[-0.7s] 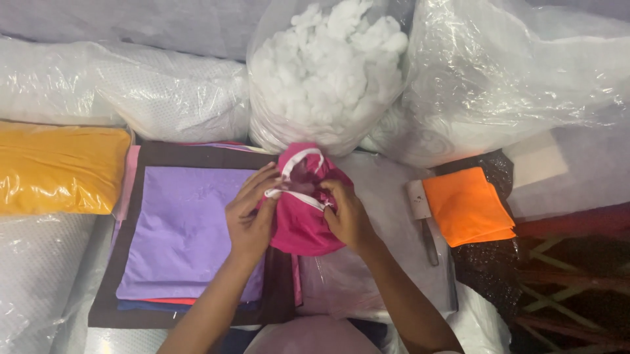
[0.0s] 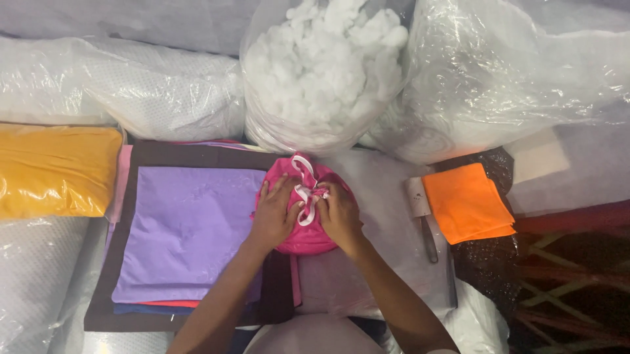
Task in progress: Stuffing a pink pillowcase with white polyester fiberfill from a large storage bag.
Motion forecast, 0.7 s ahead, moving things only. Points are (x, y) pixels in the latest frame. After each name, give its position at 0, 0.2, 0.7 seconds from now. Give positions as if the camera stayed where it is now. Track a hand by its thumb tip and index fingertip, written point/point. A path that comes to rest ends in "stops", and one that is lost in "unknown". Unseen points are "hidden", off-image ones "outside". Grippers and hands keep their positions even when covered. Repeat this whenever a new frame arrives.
left hand: (302, 202)/(299, 181) (302, 210)/(302, 188) (275, 202)/(247, 180)
right hand: (317, 197)/(319, 188) (312, 201)/(311, 193) (364, 190)/(381, 174)

